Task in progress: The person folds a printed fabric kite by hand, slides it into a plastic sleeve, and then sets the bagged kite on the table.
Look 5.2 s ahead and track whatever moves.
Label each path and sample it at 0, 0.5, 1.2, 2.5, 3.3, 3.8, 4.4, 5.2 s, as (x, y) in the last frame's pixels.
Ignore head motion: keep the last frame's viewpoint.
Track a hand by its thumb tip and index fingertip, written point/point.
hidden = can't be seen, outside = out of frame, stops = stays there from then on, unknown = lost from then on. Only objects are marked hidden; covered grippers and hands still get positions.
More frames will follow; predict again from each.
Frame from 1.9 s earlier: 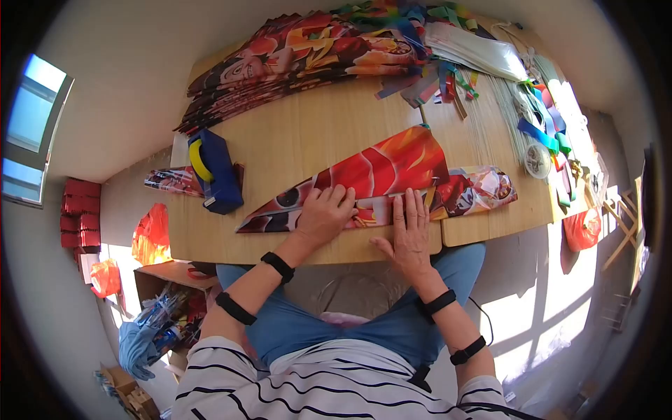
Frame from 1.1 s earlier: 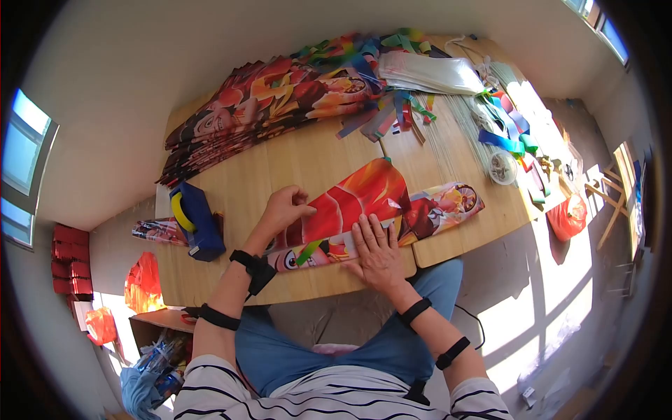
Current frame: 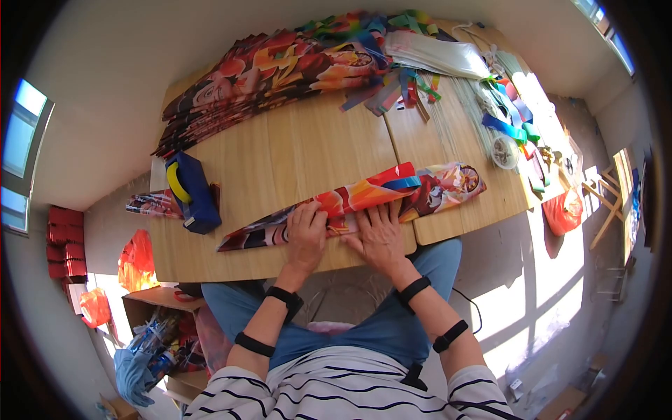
red cartoon-printed fabric kite: (357, 204) (358, 206) (360, 208) (326, 219) (326, 220) (333, 218) (363, 208) (364, 209)
left hand: (325, 223)/(324, 213) (332, 226)/(326, 214) (338, 222)/(335, 216) (259, 233)/(257, 220) (326, 237)/(310, 204) (277, 245)/(249, 220) (357, 233)/(343, 198) (356, 237)/(354, 208)

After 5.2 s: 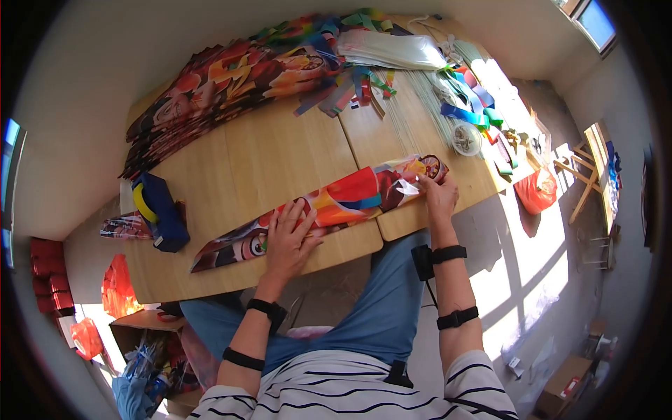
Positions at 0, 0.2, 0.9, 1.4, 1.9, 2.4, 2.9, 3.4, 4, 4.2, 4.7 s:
red cartoon-printed fabric kite: (326, 211) (325, 210) (314, 215) (316, 214) (298, 222) (315, 216) (315, 216) (306, 218) (289, 224) stops
right hand: (425, 176)/(431, 180) (422, 167)/(423, 166) (380, 185)/(385, 179) (397, 181)/(398, 179) (376, 199)/(370, 170) (387, 190)/(396, 193) (379, 192)/(391, 194) (383, 203)/(382, 192) (374, 214)/(362, 199) (377, 215)/(362, 202) (376, 218)/(358, 205)

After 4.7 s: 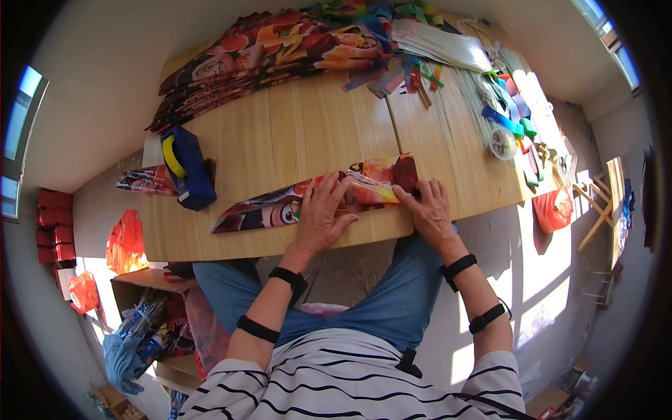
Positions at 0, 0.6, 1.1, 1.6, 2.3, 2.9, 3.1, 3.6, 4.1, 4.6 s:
red cartoon-printed fabric kite: (323, 195) (328, 195) (323, 196) (322, 197) (323, 196) (329, 196) (329, 196) (323, 197) (307, 201) (309, 203)
left hand: (356, 217)/(347, 179) (352, 217)/(348, 198) (347, 210)/(340, 191) (352, 198)/(345, 195) (352, 205)/(349, 195) (359, 212)/(374, 193) (360, 213)/(376, 193) (372, 224)/(377, 192) (361, 232)/(365, 197) (360, 234)/(367, 201)
right hand: (413, 202)/(399, 187) (413, 202)/(395, 188) (413, 201)/(390, 187) (411, 201)/(391, 188) (413, 201)/(391, 189) (417, 200)/(420, 177) (416, 193)/(425, 171) (383, 214)/(394, 170) (389, 192)/(387, 160) (377, 174)/(370, 163)

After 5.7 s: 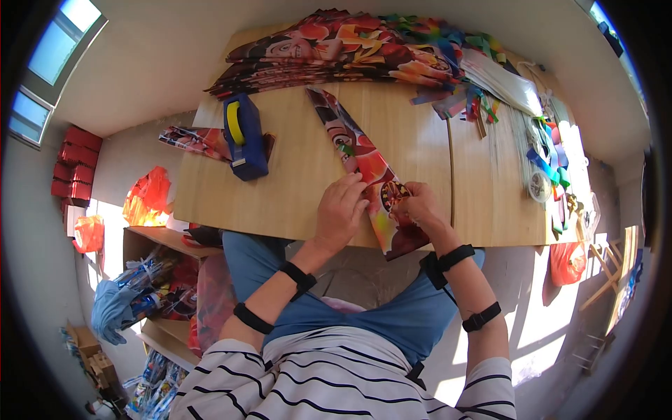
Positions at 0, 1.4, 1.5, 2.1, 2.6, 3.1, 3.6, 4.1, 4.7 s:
red cartoon-printed fabric kite: (368, 170) (353, 167) (354, 166) (347, 161) stops
left hand: (368, 205)/(364, 182) (386, 211)/(389, 177) (387, 211)/(389, 176) (373, 191)/(374, 165) (340, 147)/(334, 153) (325, 152)/(323, 144) (328, 143)/(324, 140) (325, 140)/(318, 139) (331, 124)/(325, 126)

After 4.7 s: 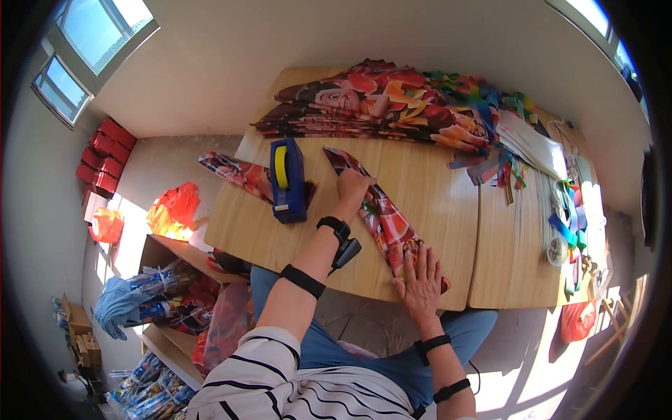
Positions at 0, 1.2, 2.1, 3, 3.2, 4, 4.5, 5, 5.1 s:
left hand: (372, 181)/(366, 183) (353, 162)/(357, 159) (346, 155)/(351, 154) (356, 162)/(354, 157) (377, 172)/(375, 159) (395, 208)/(380, 175) (379, 192)/(360, 164) (359, 160)/(359, 153) (379, 179)/(377, 160)

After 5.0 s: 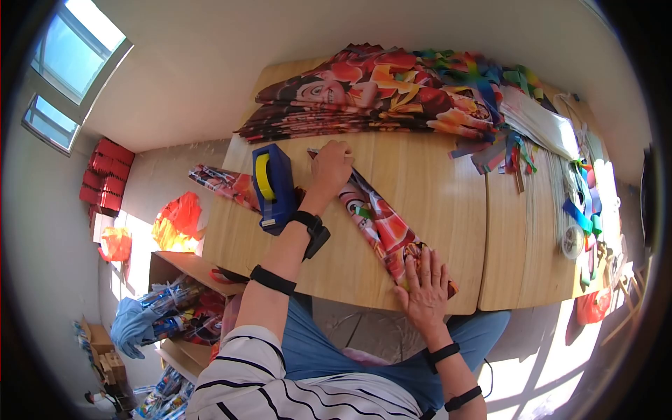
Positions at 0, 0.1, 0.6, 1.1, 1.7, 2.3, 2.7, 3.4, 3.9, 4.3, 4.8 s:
red cartoon-printed fabric kite: (381, 222) (382, 221) (385, 229) (383, 232) (384, 229) (373, 247) (381, 260) (559, 265) (545, 255) (546, 255) (551, 257)
left hand: (349, 159)/(348, 152) (372, 180)/(367, 158) (374, 196)/(366, 164) (403, 274)/(414, 245) (402, 276)/(412, 246) (377, 290)/(373, 276) (382, 309)/(382, 287) (513, 128)/(517, 119) (524, 115)/(533, 110) (537, 120)/(534, 118) (555, 103)/(554, 102)

